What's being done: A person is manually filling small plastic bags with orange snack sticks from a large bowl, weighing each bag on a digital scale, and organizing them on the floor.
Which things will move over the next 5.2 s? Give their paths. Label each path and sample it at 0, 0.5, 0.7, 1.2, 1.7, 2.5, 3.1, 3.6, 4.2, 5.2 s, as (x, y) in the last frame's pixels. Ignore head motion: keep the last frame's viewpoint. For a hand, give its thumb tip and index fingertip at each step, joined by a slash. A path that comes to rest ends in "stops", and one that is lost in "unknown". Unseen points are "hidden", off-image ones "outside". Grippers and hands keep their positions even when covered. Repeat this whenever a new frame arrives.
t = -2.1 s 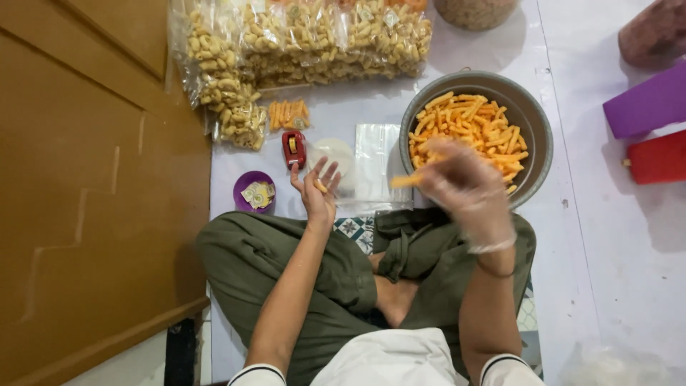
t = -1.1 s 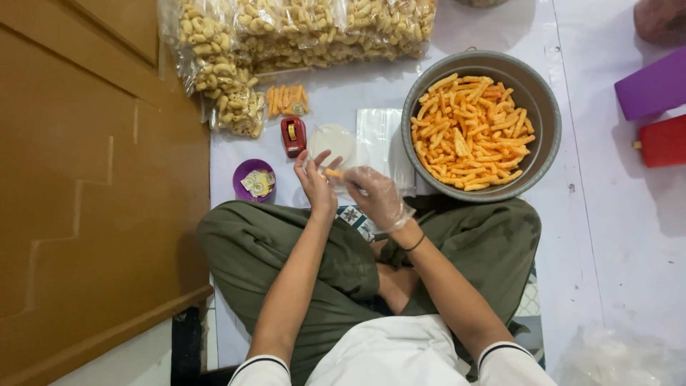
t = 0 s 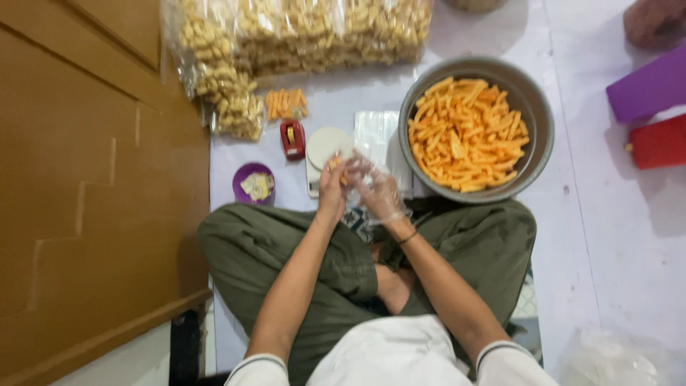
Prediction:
small clear plastic bag of snack sticks: (342, 173) (342, 173) (344, 172) (333, 172) (327, 172) (327, 169) (334, 168) (340, 168) (341, 169) (333, 169)
orange snack stick: hidden hidden hidden hidden (422, 129) (343, 164) (343, 162) (338, 159) hidden hidden
left hand: (343, 165)/(339, 156) (341, 154)/(347, 156) (345, 152)/(353, 156) (322, 154)/(323, 149) (310, 157)/(311, 157) (305, 156)/(308, 155) (332, 156)/(322, 149) (348, 160)/(344, 149) (324, 156)/(326, 149) (316, 153)/(319, 157)
right hand: (348, 175)/(350, 163) (352, 179)/(347, 171) (355, 177)/(352, 170) (444, 135)/(443, 112) (435, 136)/(433, 133) (356, 163)/(359, 168) (354, 172)/(354, 166) (355, 172)/(350, 164) (356, 172)/(348, 167) (423, 144)/(424, 135)

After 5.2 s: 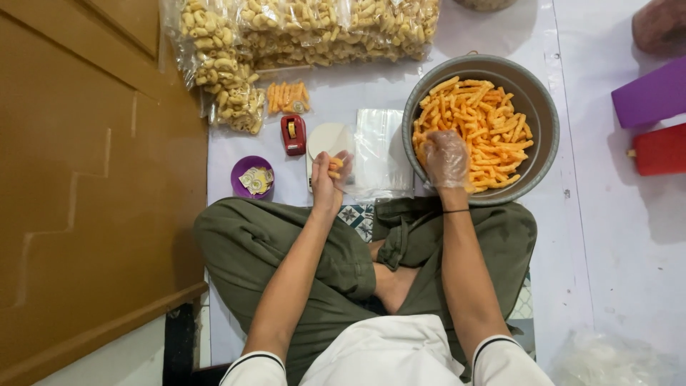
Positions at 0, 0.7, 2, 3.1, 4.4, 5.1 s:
orange snack stick: hidden (382, 178) (353, 157) hidden hidden hidden
left hand: (320, 151)/(322, 155) (313, 155)/(317, 157) (342, 155)/(336, 146) (342, 155)/(336, 144) (323, 151)/(326, 150) (316, 153)/(324, 149)
right hand: (426, 146)/(428, 137) (399, 177)/(396, 171) (361, 168)/(364, 161) (359, 172)/(362, 168) (422, 161)/(433, 145) (440, 142)/(447, 135)

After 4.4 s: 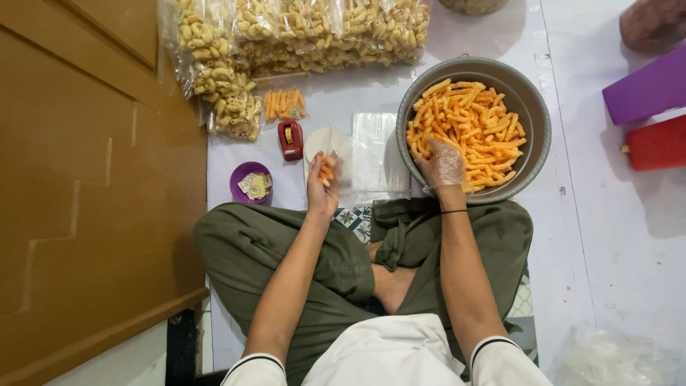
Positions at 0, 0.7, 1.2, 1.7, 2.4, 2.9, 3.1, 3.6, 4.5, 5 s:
orange snack stick: hidden (447, 144) (421, 131) (378, 176) (351, 161) (346, 157) (342, 156) (341, 154) hidden hidden
left hand: (317, 155)/(320, 153) (310, 157)/(318, 153) (309, 156)/(316, 153) (303, 156)/(310, 154) (310, 155)/(307, 153) (325, 156)/(312, 148) (335, 158)/(316, 146) (342, 160)/(332, 151) (336, 160)/(326, 147) (326, 157)/(325, 152)
right hand: (416, 161)/(426, 145) (433, 142)/(439, 134) (412, 142)/(428, 137) (387, 179)/(392, 168) (362, 167)/(370, 162) (358, 166)/(362, 166) (355, 168)/(359, 170) (356, 166)/(360, 175) (423, 134)/(419, 122) (428, 135)/(421, 126)

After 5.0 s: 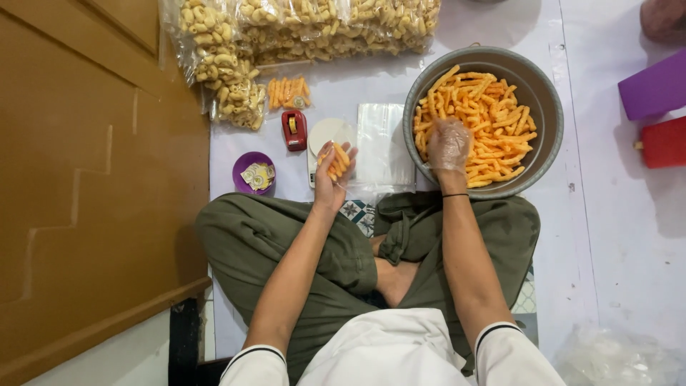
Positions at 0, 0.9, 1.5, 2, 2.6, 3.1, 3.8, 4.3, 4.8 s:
orange snack stick: hidden (375, 157) (357, 148) (360, 151) (354, 151) hidden hidden hidden hidden
left hand: (331, 148)/(329, 143) (321, 147)/(321, 144) (337, 149)/(322, 141) (341, 151)/(325, 142) (348, 154)/(323, 137) (355, 156)/(337, 138) (339, 149)/(331, 139) (332, 147)/(326, 140) (326, 148)/(321, 142)
right hand: (436, 128)/(429, 118) (381, 161)/(391, 164) (366, 157)/(374, 150) (369, 154)/(375, 144) (358, 161)/(364, 152) (364, 161)/(360, 157) (433, 144)/(426, 119) (441, 147)/(435, 145) (429, 131)/(431, 122)

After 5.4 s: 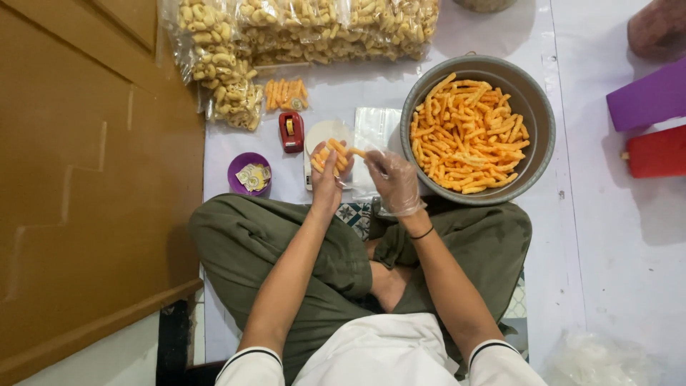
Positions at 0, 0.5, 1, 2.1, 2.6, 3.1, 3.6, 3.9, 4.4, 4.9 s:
orange snack stick: hidden hidden hidden hidden hidden hidden (409, 141) (365, 160) (367, 147) (359, 148)
left hand: (332, 150)/(322, 143) (341, 151)/(329, 142) (344, 150)/(337, 141) (343, 154)/(333, 142) (329, 148)/(327, 139) (328, 149)/(328, 139) (330, 150)/(329, 139) (333, 151)/(326, 137) (343, 156)/(331, 136) (348, 157)/(327, 139)
right hand: (367, 162)/(365, 155) (372, 159)/(371, 148) (372, 156)/(372, 147) (366, 165)/(362, 161) (420, 160)/(431, 155) (442, 153)/(444, 151) (413, 143)/(422, 135) (374, 167)/(377, 158) (373, 155)/(379, 157) (369, 163)/(365, 157)

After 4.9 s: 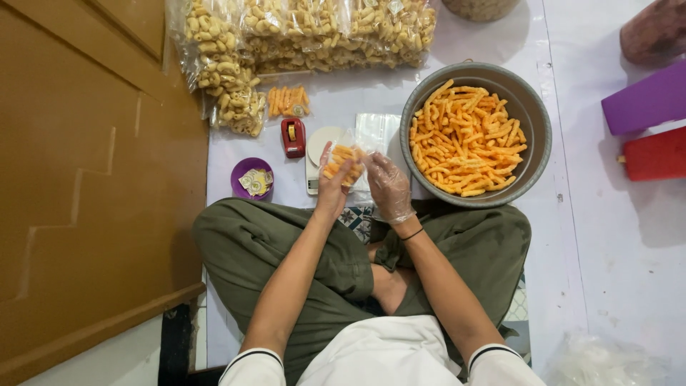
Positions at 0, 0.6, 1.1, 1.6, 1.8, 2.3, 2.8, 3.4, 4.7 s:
orange snack stick: hidden hidden hidden hidden hidden hidden hidden (419, 129) (369, 143)
left hand: (348, 163)/(328, 145) (357, 167)/(350, 154) (363, 168)/(354, 150) (359, 168)/(354, 154) (355, 164)/(350, 149) (332, 155)/(339, 146) (332, 156)/(341, 147) (325, 153)/(336, 143) (365, 172)/(356, 148)
right hand: (369, 168)/(365, 162) (371, 164)/(372, 160) (371, 159)/(375, 156) (373, 164)/(372, 161) (375, 165)/(373, 164) (420, 156)/(412, 137) (417, 148)/(416, 135) (423, 134)/(425, 135) (374, 157)/(379, 151)

